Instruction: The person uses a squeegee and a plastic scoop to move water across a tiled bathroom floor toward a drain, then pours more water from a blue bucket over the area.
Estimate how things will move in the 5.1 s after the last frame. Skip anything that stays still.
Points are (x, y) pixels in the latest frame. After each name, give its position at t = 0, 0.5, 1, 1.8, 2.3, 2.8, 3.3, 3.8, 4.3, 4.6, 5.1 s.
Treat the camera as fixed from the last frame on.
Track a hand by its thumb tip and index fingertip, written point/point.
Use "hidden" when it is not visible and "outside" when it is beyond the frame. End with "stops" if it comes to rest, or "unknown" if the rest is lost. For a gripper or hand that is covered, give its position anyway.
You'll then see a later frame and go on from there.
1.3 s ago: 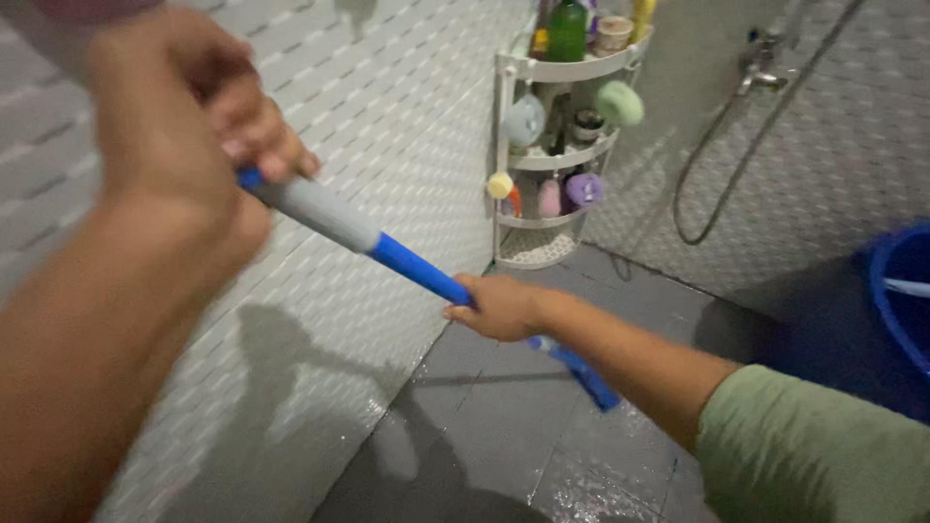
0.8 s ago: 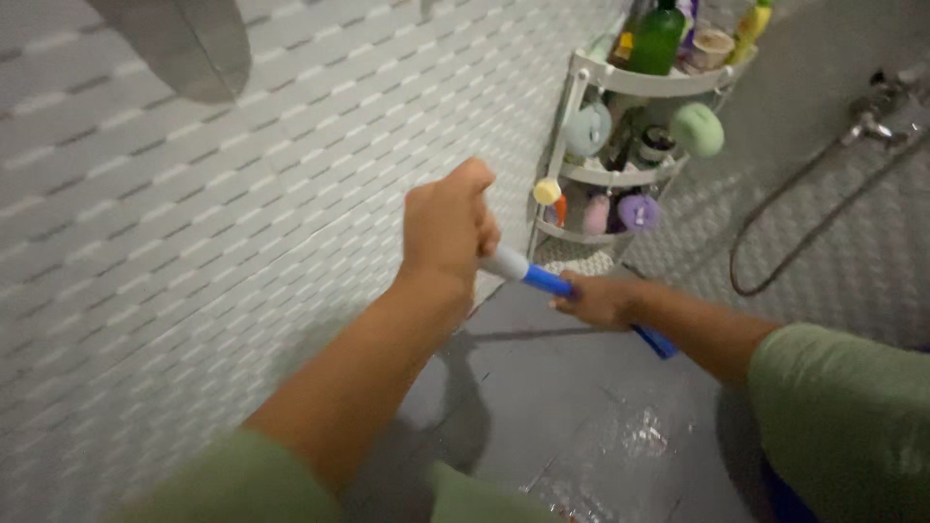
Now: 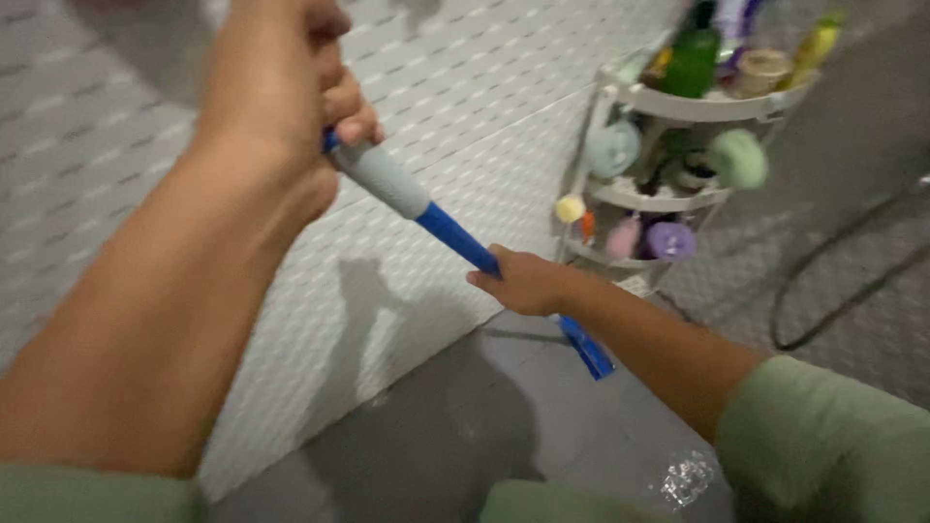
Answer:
blue floor squeegee with grey grip: (480, 259) (574, 299) (326, 264) (474, 296) (673, 371) (692, 341) (794, 264) outside outside outside hidden
left hand: (326, 11)/(298, 50) (496, 125)/(475, 163) (150, 137)/(136, 166) (382, 110)/(369, 143) (678, 203)/(663, 260) (710, 143)/(678, 186) outside/(927, 33) outside outside unknown
right hand: (469, 282)/(485, 280) (560, 313)/(571, 311) (355, 291)/(375, 292) (484, 316)/(500, 315) (652, 378)/(660, 375) (658, 362)/(665, 362) (743, 284)/(745, 302) outside outside outside outside

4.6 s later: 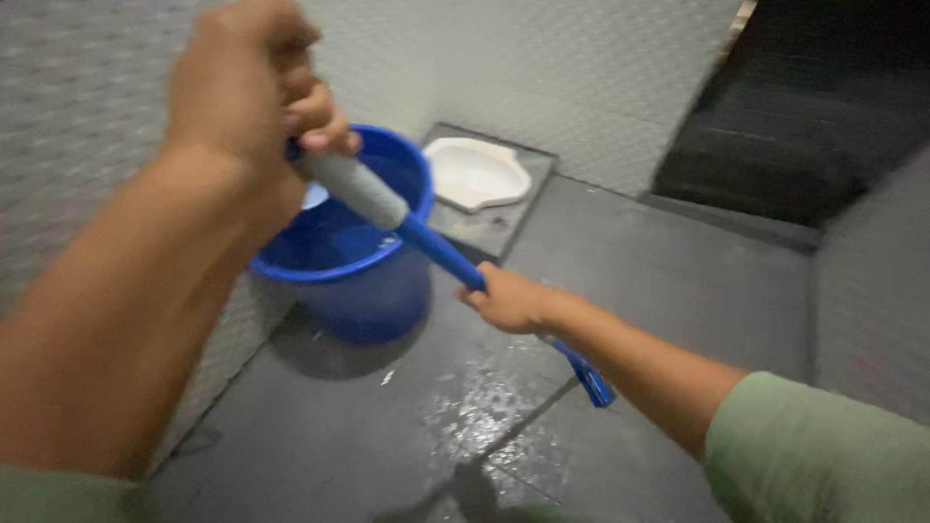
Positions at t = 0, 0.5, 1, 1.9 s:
blue floor squeegee with grey grip: (464, 272) (701, 243) (499, 100) (667, 115)
left hand: (307, 19)/(260, 70) (706, 96)/(686, 141) outside outside
right hand: (458, 294)/(474, 290) (677, 271)/(688, 283) (495, 143)/(508, 149) (651, 159)/(660, 168)

